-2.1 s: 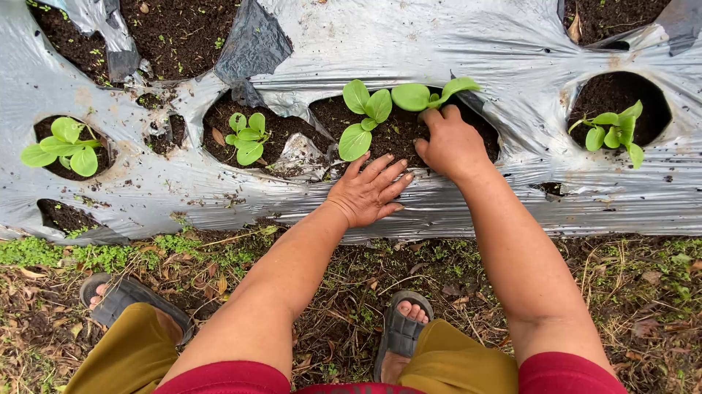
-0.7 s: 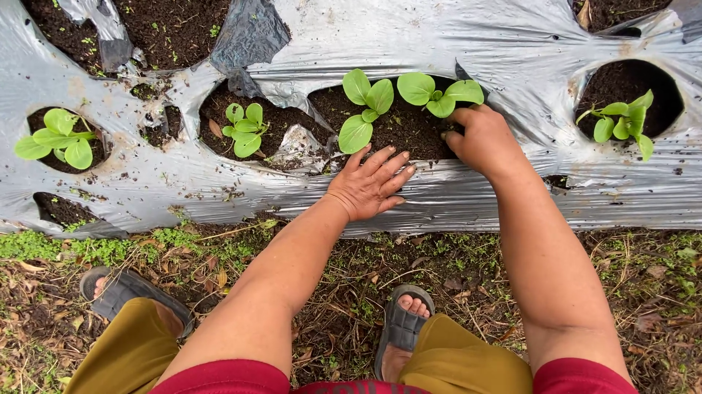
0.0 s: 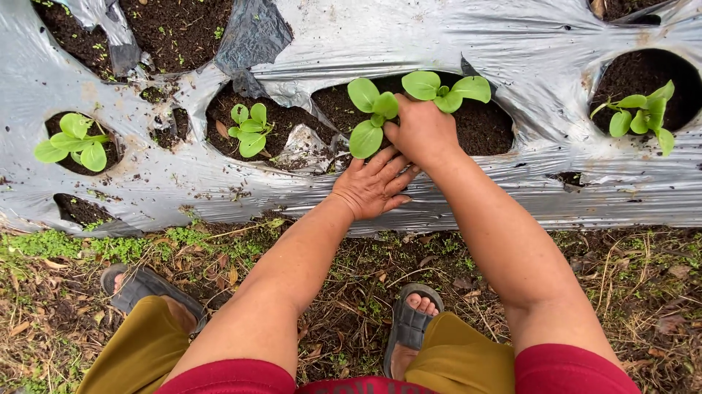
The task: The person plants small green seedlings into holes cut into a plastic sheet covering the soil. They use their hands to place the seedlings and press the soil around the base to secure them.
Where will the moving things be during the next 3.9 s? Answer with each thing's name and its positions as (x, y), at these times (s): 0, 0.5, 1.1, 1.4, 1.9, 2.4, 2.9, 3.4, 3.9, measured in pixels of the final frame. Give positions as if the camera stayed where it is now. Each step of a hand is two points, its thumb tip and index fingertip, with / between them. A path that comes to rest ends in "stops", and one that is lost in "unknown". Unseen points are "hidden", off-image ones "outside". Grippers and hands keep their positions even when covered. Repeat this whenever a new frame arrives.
green seedling with three broad leaves: (372, 114) (372, 114) (394, 71) (390, 83) (368, 101) stops
left hand: (411, 199)/(418, 171) (390, 172)/(394, 151) (369, 64)/(382, 67) (367, 67)/(379, 74) (355, 94)/(344, 81) (417, 183)/(368, 132) (419, 189)/(371, 135) (405, 188)/(366, 136) (401, 182)/(367, 131)
right hand: (385, 125)/(389, 105) (415, 135)/(414, 117) (374, 145)/(377, 128) (333, 116)/(333, 98) (391, 133)/(395, 115) (390, 131)/(394, 114) (384, 150)/(393, 122) (400, 142)/(406, 121) (435, 125)/(459, 111)

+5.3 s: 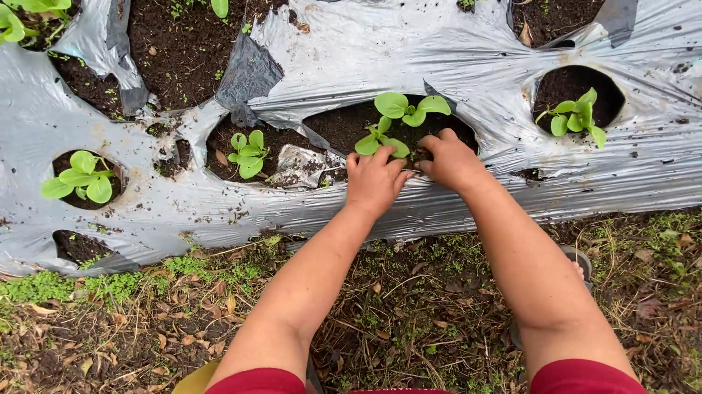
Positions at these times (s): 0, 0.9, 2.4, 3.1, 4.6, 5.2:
green seedling with three broad leaves: (380, 140) (350, 135) stops
green seedling with round leaves: (411, 108) (411, 108) (411, 108) (411, 108) (437, 112) (431, 115)
left hand: (408, 175)/(403, 165) (402, 160)/(394, 139) (386, 174)/(387, 157) (369, 163)/(372, 145) (426, 128)/(423, 112) (410, 127)/(417, 117)
right hand: (423, 163)/(423, 142) (419, 158)/(419, 143) (407, 160)/(404, 146) (390, 164)/(383, 153) (420, 160)/(422, 149) (418, 160)/(421, 149)

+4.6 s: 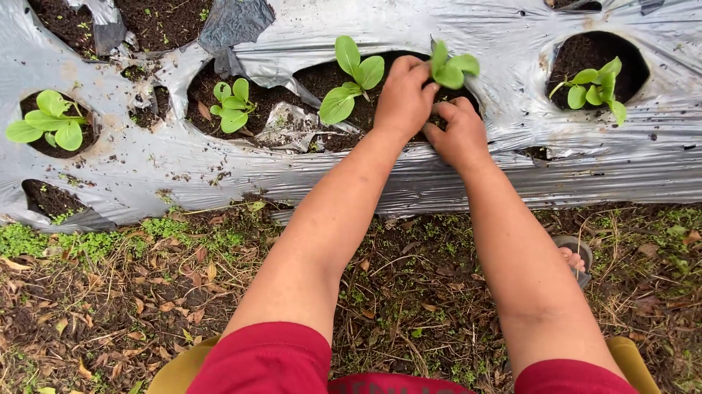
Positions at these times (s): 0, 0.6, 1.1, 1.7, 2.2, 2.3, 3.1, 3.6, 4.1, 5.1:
green seedling with three broad leaves: (351, 80) (351, 80) (351, 80) (351, 80) (351, 80) (359, 67) (364, 52) (353, 56) (388, 61) (421, 49)
green seedling with round leaves: (450, 68) (444, 68) (429, 68) stops
left hand: (437, 87)/(435, 68) (419, 83)/(428, 71) (341, 70)/(326, 54) (440, 120)/(422, 70) (350, 66)/(330, 40) (371, 90)/(355, 60) (363, 53)/(373, 31) (342, 48)/(348, 26) (399, 96)/(402, 65) (412, 55)/(408, 57)
right hand: (427, 125)/(429, 112) (424, 123)/(428, 111) (423, 122)/(429, 110) (433, 124)/(431, 108) (389, 129)/(411, 93) (388, 129)/(387, 112) (357, 100)/(370, 69) (378, 100)/(376, 83) (405, 128)/(404, 116) (379, 119)/(376, 104)

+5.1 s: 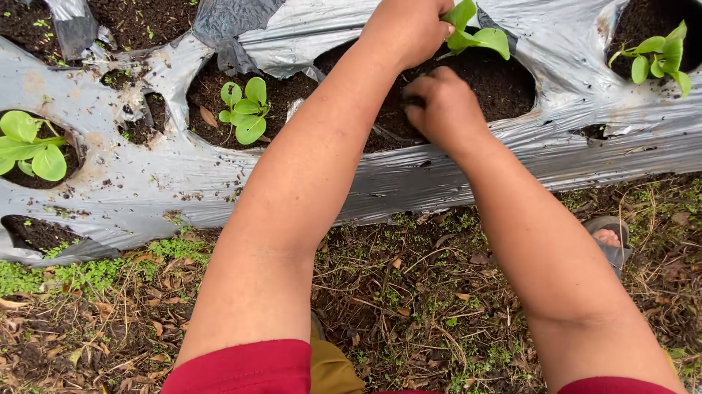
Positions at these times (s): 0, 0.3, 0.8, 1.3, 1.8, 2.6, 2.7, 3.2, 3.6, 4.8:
green seedling with three broad leaves: (455, 22) (395, 61) stops
small green seedling: (245, 108) (245, 108) (245, 108) (243, 83) (212, 90) (227, 85) stops
left hand: (449, 31)/(444, 34) (399, 90)/(397, 61) (392, 143)/(399, 108) (250, 85)/(247, 76) (211, 93)/(211, 66) (145, 138)/(133, 111) (145, 140)/(132, 113) (151, 142)/(135, 116) (154, 141)/(137, 115) (179, 132)/(169, 111)
right hand: (411, 110)/(406, 92) (432, 109)/(431, 87) (414, 99)/(411, 80) (271, 138)/(269, 106) (241, 145)/(235, 128) (219, 142)/(208, 129) (225, 138)/(222, 126) (217, 127)/(220, 105) (246, 123)/(251, 87) (234, 143)/(227, 131)

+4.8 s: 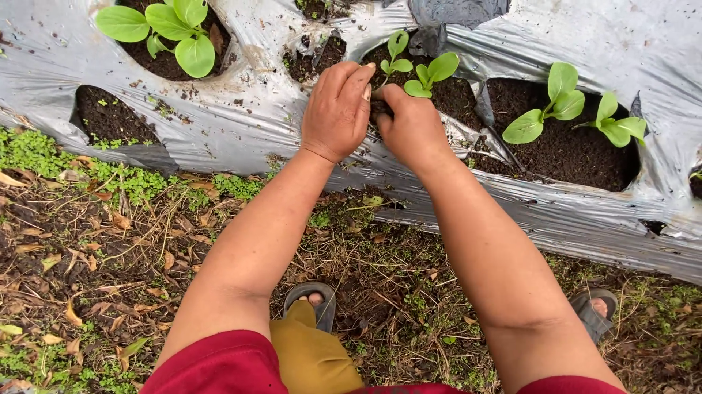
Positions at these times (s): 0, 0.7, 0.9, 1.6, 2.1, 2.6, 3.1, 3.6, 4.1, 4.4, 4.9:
small green seedling: (421, 68) (421, 68) (421, 68) (421, 68) (441, 56) (416, 65) (419, 71) (397, 96) (393, 111) (396, 99) (427, 72)
left hand: (365, 89)/(369, 65) (397, 116)/(400, 115) (393, 116)/(402, 99) (407, 119)/(435, 100) (392, 87)/(424, 67) (388, 50)/(395, 62) (378, 83)/(388, 68) (375, 113)/(388, 109) (379, 118)/(385, 114) (376, 117)/(389, 105) (398, 61)/(412, 56)
right hand: (385, 117)/(380, 102) (437, 73)/(421, 65) (447, 90)/(437, 78) (438, 119)/(443, 90) (398, 143)/(419, 94) (390, 129)/(387, 101) (436, 133)/(434, 112) (438, 101)/(440, 80) (375, 80)/(382, 66) (419, 107)/(427, 81) (381, 136)/(371, 101)

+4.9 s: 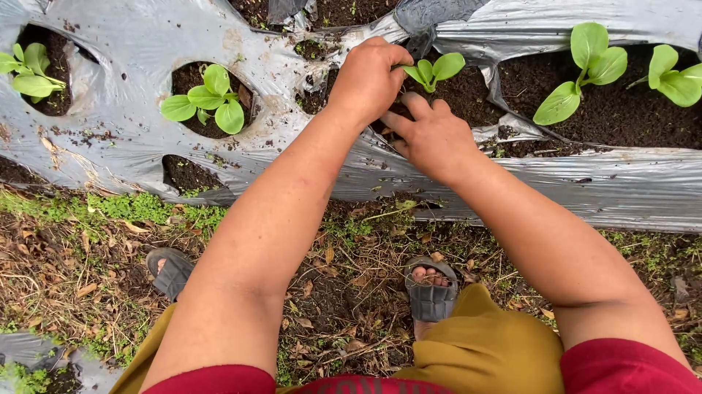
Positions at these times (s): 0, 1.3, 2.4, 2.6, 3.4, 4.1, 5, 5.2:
small green seedling: (432, 71) (396, 106) (396, 106) (396, 106) (392, 103) (408, 89) (408, 69) (408, 69)
left hand: (398, 71)/(412, 61) (338, 66)/(331, 47) (339, 51)/(317, 54) (367, 14)/(353, 9) (365, 94)/(372, 95) (389, 114)/(391, 104) (383, 115)/(383, 97) (375, 118)/(382, 79)
right hand: (396, 144)/(381, 113) (443, 107)/(437, 85) (440, 99)/(431, 79) (438, 99)/(431, 79) (450, 100)/(444, 84) (430, 126)/(426, 114) (397, 132)/(404, 105) (393, 126)/(394, 92)

